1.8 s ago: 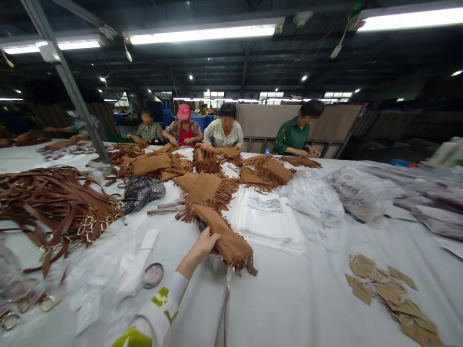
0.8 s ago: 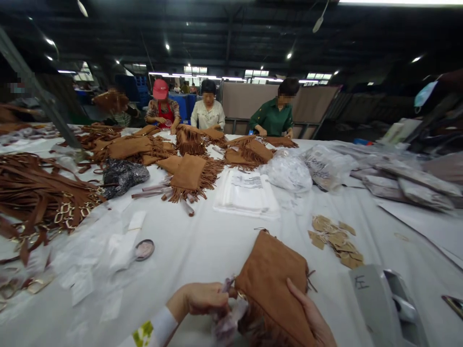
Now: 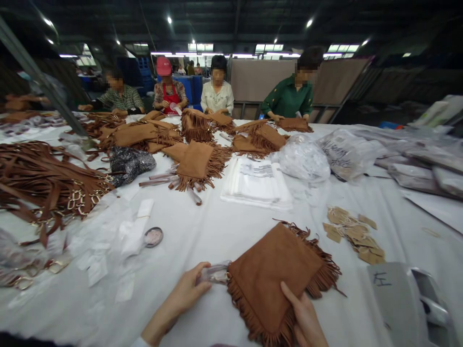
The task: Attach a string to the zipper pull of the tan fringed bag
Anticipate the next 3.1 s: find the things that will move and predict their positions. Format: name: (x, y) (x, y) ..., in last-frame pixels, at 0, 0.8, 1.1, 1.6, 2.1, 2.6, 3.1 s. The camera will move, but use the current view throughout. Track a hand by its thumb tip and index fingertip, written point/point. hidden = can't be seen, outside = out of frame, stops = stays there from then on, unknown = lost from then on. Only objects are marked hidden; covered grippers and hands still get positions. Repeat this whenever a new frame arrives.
tan fringed bag: (275, 278) (274, 282) (275, 278) (264, 229) (253, 263) (253, 261) (256, 266)
left hand: (207, 283)/(210, 265) (222, 284)/(224, 267) (223, 278)/(224, 272) (215, 236)/(221, 232) (183, 295)/(197, 274) (204, 273)/(199, 279) (203, 243)/(205, 250)
right hand: (282, 281)/(284, 272) (280, 258)/(267, 236) (274, 258)/(265, 242) (302, 235)/(293, 229) (272, 299)/(268, 279) (263, 294)/(263, 269) (259, 286)/(256, 265)

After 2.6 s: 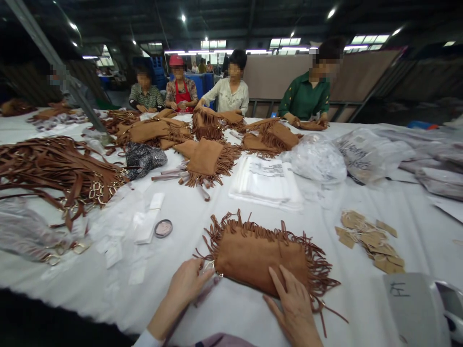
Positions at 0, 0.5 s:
left hand: (212, 267)/(206, 272) (211, 239)/(213, 245)
right hand: (269, 294)/(271, 269) (266, 286)/(263, 264)

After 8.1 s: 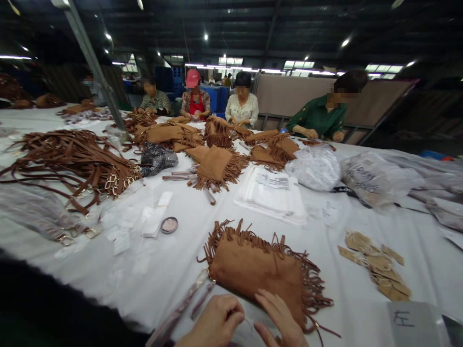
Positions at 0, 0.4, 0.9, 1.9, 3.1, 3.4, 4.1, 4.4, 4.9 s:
tan fringed bag: (257, 274) (257, 274) (258, 272) (258, 270) (257, 267) stops
brown paper tag with white string: (246, 324) (229, 299) (224, 272) (224, 268) (250, 300) (250, 298) (226, 293) (226, 292) (220, 287)
left hand: (240, 314)/(243, 322) (222, 292)/(224, 299) (207, 272)/(211, 271) (209, 275)/(209, 271) (209, 265)/(211, 267) (211, 265)/(207, 272) (213, 243)/(211, 247) (213, 263)/(213, 260) (206, 250)/(204, 257)
right hand: (255, 328)/(254, 296) (230, 296)/(228, 303) (224, 268)/(224, 274) (226, 265)/(225, 272) (210, 267)/(208, 271) (209, 268)/(208, 272) (209, 255)/(211, 263) (212, 255)/(213, 263) (227, 278)/(215, 277)

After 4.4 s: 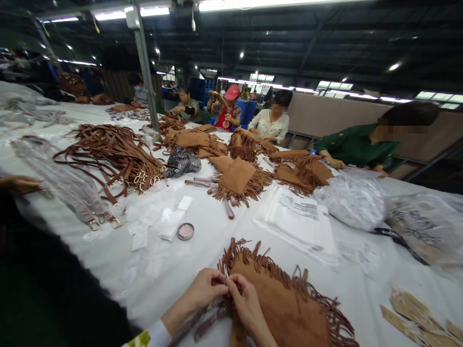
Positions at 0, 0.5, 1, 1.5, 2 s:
brown paper tag with white string: (238, 328) (232, 320) (221, 316) (226, 288) (226, 294)
left hand: (227, 287)/(227, 283) (222, 270)/(218, 278) (209, 269)/(209, 263) (221, 277)/(222, 272) (223, 285)/(233, 278)
right hand: (227, 278)/(227, 287) (241, 311)/(228, 305) (232, 315)/(216, 299) (229, 289)/(225, 282) (228, 275)/(223, 276)

